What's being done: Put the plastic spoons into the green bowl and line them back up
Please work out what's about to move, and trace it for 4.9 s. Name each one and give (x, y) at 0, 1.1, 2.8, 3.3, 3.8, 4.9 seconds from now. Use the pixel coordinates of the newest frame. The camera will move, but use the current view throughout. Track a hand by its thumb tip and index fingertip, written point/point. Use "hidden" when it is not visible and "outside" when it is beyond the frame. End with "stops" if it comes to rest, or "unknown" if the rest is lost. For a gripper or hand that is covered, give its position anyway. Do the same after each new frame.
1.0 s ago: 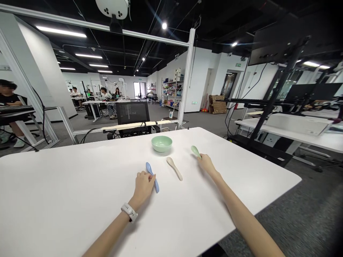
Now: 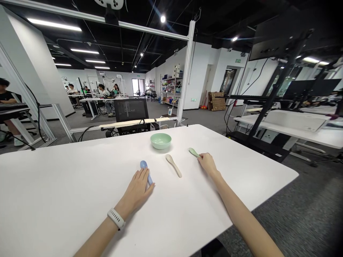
left hand: (153, 183)/(150, 170) (150, 182)/(150, 170) (152, 183)/(150, 167) (132, 174)/(128, 158) (86, 177)/(83, 167) (87, 185)/(88, 177)

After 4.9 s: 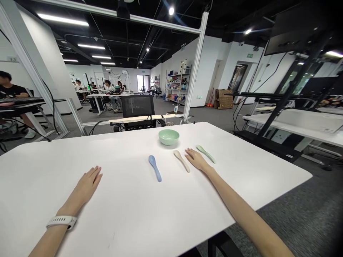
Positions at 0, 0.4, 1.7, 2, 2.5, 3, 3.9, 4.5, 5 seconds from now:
green plastic spoon: (206, 153) (206, 153) (206, 153) (206, 153) (206, 153) (206, 153) (196, 154) (188, 152) (186, 153)
beige plastic spoon: (182, 160) (182, 160) (173, 139) (172, 138) (172, 138) (170, 134) (196, 148) (201, 148) (209, 153)
left hand: (100, 175)/(100, 168) (101, 175)/(101, 168) (101, 176)/(101, 169) (101, 175)/(102, 169) (100, 175)/(101, 168) (100, 176)/(102, 169) (166, 169)/(170, 161) (200, 172)/(190, 156) (191, 166)/(190, 155)
right hand: (186, 155)/(184, 151) (187, 153)/(184, 150) (178, 135)/(178, 132) (187, 154)/(184, 151) (176, 132)/(176, 133) (173, 132)/(175, 131) (195, 156)/(198, 159) (202, 154)/(202, 159) (212, 156)/(211, 156)

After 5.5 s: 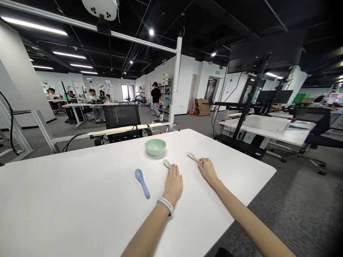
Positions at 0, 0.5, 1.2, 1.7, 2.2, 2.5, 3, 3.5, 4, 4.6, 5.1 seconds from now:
beige plastic spoon: (195, 158) (195, 158) (195, 158) (195, 158) (195, 158) (195, 158) (195, 158) (176, 151) (159, 145) (160, 148) (160, 148)
left hand: (180, 176)/(179, 164) (180, 177)/(179, 165) (180, 176)/(177, 166) (181, 169)/(179, 156) (82, 198)/(81, 188) (81, 199)/(81, 190) (82, 200)/(82, 191) (81, 200)/(84, 189) (82, 202)/(84, 192) (81, 200)/(79, 192) (81, 198)/(78, 191)
right hand: (199, 161)/(198, 161) (199, 161)/(198, 161) (200, 162)/(199, 161) (194, 159)/(192, 156) (177, 162)/(174, 158) (177, 163)/(174, 160) (179, 161)/(176, 157) unknown

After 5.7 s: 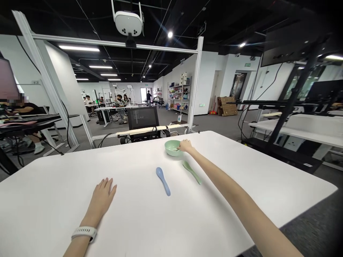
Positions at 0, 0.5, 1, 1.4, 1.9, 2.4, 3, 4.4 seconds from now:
blue plastic spoon: (163, 180) (163, 180) (161, 177) (161, 176) (188, 170) (189, 171) (190, 171) (192, 173)
green plastic spoon: (191, 171) (191, 171) (167, 172) (148, 180) (164, 181) stops
beige plastic spoon: (176, 148) (189, 150) (172, 161) (161, 166) (190, 161) (191, 162) (192, 162) (213, 162)
left hand: (114, 186)/(112, 180) (148, 176)/(149, 180) (168, 170)/(169, 182) (146, 174)/(148, 183) (161, 175)/(163, 184) (160, 177)/(162, 186) stops
right hand: (177, 148)/(179, 147) (188, 153)/(190, 156) (171, 176)/(176, 174) (159, 181)/(164, 180) (190, 174)/(193, 174) (191, 175)/(195, 174) (191, 174)/(196, 174) (216, 164)/(216, 164)

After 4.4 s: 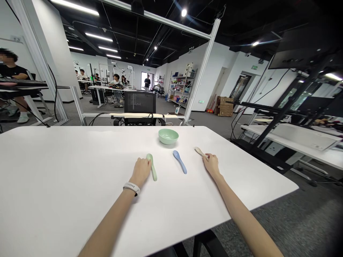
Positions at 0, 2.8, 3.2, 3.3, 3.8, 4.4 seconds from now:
beige plastic spoon: (202, 153) (204, 155) (202, 153) (202, 151) (171, 135) (171, 139)
right hand: (204, 156)/(204, 156) (187, 153)/(185, 148) (206, 156)/(207, 157) (205, 154)/(205, 155) (174, 135)/(175, 137) (183, 137)/(181, 136)

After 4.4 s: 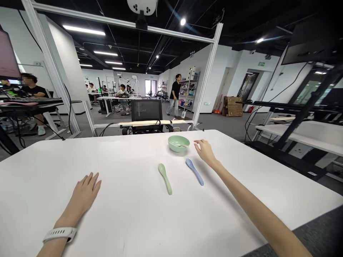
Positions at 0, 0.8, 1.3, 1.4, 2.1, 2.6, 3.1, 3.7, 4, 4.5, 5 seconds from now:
green plastic spoon: (165, 178) (165, 178) (165, 178) (165, 178) (171, 169) (174, 164) (213, 160) (216, 161) stops
beige plastic spoon: (182, 146) (182, 146) (179, 145) (178, 144) (148, 168) (160, 178) (164, 177) stops
left hand: (97, 183)/(97, 175) (94, 185)/(95, 176) (97, 182)/(96, 175) (96, 181)/(95, 174) (154, 168)/(150, 180) (158, 173)/(158, 180) (159, 172)/(160, 180) stops
right hand: (195, 144)/(193, 143) (196, 147)/(192, 145) (175, 144)/(179, 141) (178, 141)/(182, 141) (152, 173)/(155, 178) (176, 168)/(174, 161) (214, 163)/(214, 159) (217, 162)/(217, 163) (218, 163)/(218, 164) (220, 165)/(218, 164) (220, 165)/(218, 167)

